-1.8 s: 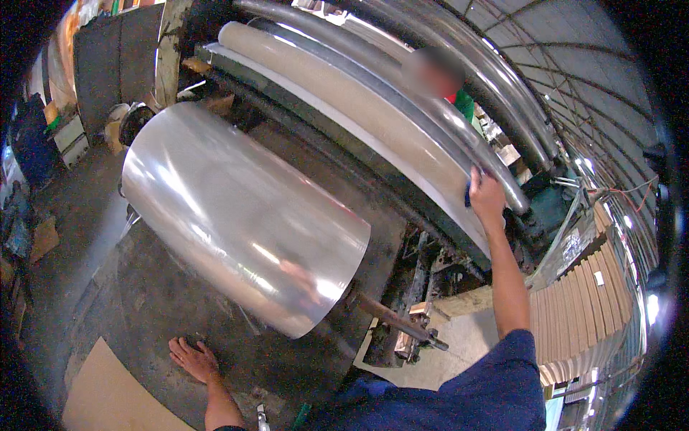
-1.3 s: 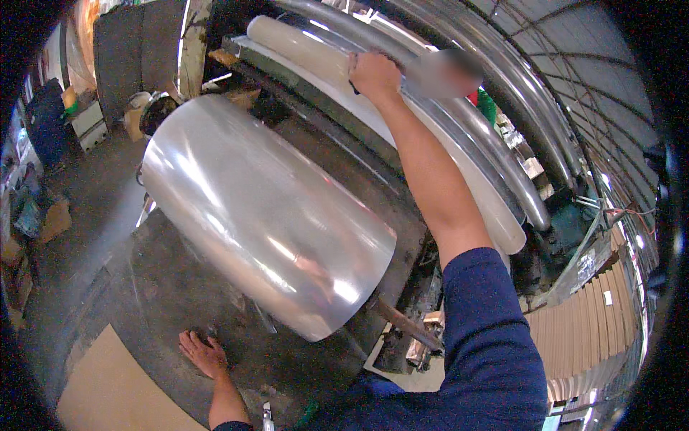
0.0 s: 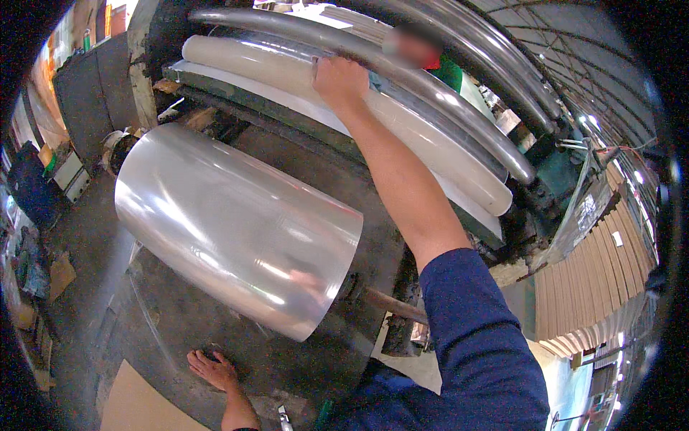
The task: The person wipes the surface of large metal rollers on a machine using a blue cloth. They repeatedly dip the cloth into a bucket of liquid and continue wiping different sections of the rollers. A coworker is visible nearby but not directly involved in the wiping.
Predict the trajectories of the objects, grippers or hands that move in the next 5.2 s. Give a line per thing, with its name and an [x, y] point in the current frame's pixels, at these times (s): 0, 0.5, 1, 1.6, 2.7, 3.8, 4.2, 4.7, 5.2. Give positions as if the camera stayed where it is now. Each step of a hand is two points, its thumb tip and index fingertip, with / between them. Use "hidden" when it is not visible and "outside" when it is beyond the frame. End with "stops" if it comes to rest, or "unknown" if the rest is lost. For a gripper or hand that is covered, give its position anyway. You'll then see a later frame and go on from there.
blue cloth: [344, 71] [454, 136] [368, 83] [442, 130] [346, 77] [371, 80] [295, 52] [238, 46] [458, 146]
right hand: [316, 67]/[330, 74] [442, 138]/[451, 148] [353, 101]/[367, 103] [438, 122]/[448, 132] [350, 76]/[362, 81] [345, 80]/[363, 85] [258, 60]/[277, 61] [227, 56]/[244, 56] [453, 140]/[462, 148]

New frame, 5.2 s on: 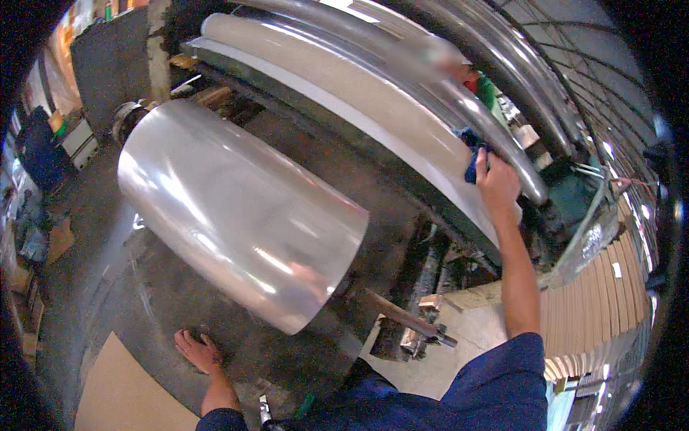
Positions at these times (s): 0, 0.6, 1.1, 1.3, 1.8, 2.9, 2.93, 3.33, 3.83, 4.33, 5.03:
blue cloth: [474, 155] [486, 180] [364, 79] [281, 46] [255, 37] [336, 66] [344, 73] [505, 199] [366, 80] [242, 12] [424, 117]
right hand: [469, 149]/[478, 158] [487, 171]/[498, 173] [360, 66]/[372, 67] [281, 38]/[289, 37] [268, 31]/[270, 30] [336, 53]/[346, 57] [345, 60]/[354, 64] [510, 187]/[512, 184] [363, 75]/[376, 79] [231, 24]/[236, 22] [432, 111]/[443, 110]

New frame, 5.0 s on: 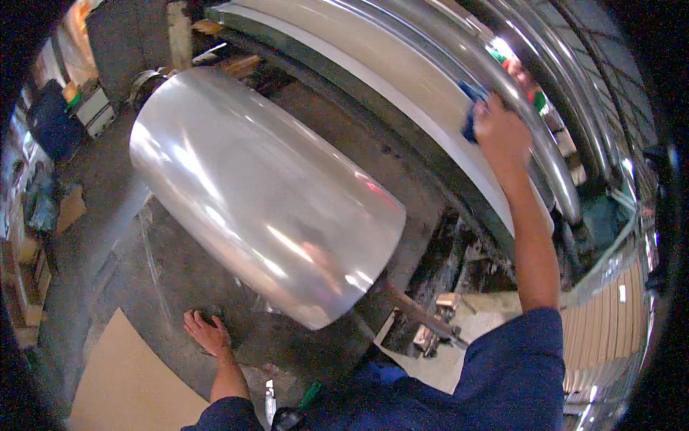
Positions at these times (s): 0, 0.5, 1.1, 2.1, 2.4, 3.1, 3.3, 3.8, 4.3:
blue cloth: [472, 112] [513, 171] [388, 56] [407, 53] [534, 195] [384, 58] [329, 20] [259, 5] [494, 139]
right hand: [481, 107]/[492, 108] [512, 156]/[518, 164] [387, 31]/[400, 32] [401, 62]/[414, 62] [535, 194]/[541, 198] [378, 34]/[390, 37] outside outside [502, 133]/[505, 138]

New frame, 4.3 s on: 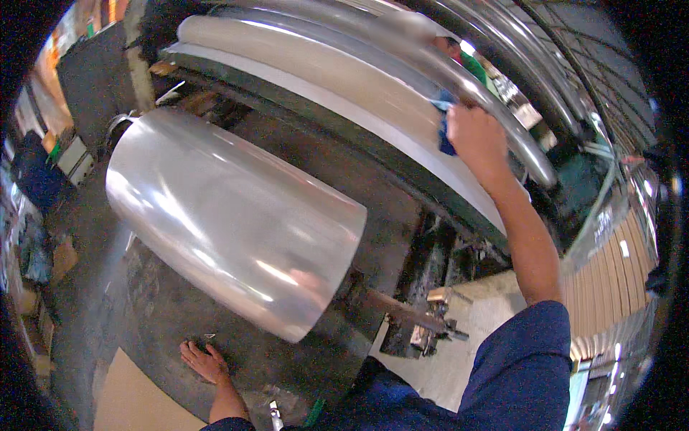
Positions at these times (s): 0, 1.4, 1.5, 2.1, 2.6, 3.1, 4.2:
blue cloth: [447, 123] [199, 41] [202, 40] [472, 142] [477, 164] [386, 63] [280, 48]
left hand: [204, 347]/[190, 343] [217, 354]/[202, 348] [217, 355]/[201, 348] [206, 347]/[191, 342] [206, 345]/[190, 343] [209, 348]/[193, 345] [211, 350]/[195, 346]
right hand: [452, 114]/[458, 119] [195, 29]/[200, 27] [201, 23]/[207, 22] [479, 137]/[486, 144] [480, 133]/[484, 141] [355, 65]/[370, 69] [282, 35]/[293, 36]

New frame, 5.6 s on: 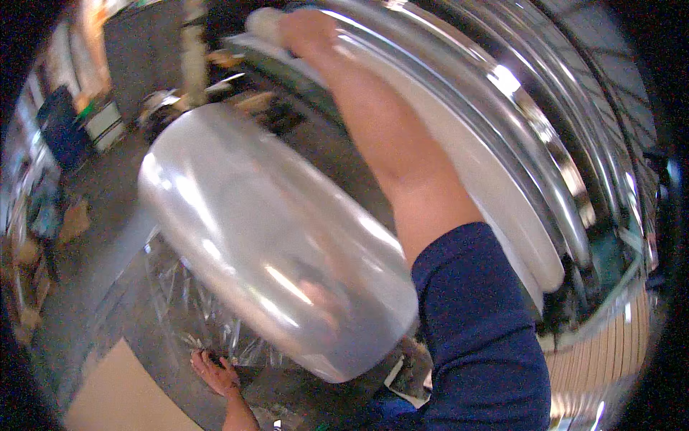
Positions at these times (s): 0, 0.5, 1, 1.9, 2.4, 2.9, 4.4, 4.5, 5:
blue cloth: [295, 30] [540, 243] [518, 379] [496, 421] [527, 363] [524, 321] hidden hidden hidden
left hand: [219, 358]/[205, 351] [207, 345]/[195, 339] [252, 413]/[243, 406] [381, 413]/[372, 413] [447, 354]/[441, 352] [459, 361]/[454, 363] [482, 309]/[478, 310] [482, 307]/[479, 308] [479, 302]/[474, 304]
right hand: [288, 30]/[295, 30] [544, 241]/[541, 242] [540, 365]/[533, 364] [505, 416]/[502, 417] [535, 360]/[532, 359] [529, 308]/[527, 314] [439, 268]/[434, 262] stops

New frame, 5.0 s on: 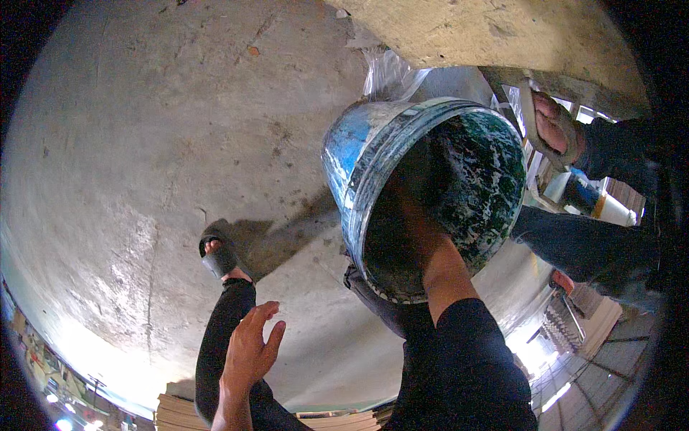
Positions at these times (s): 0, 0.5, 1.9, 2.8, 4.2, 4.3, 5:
blue cloth: hidden hidden hidden hidden [484, 274] [481, 293] hidden
left hand: [281, 324]/[274, 305] [279, 306]/[273, 289] [280, 285]/[276, 272] [249, 269]/[281, 254] [270, 378]/[258, 360] [271, 395]/[256, 379] unknown
right hand: [382, 202]/[393, 189] [377, 207]/[385, 192] [371, 223]/[379, 213] [390, 216]/[396, 214] [507, 225]/[487, 236] [515, 233]/[489, 245] unknown

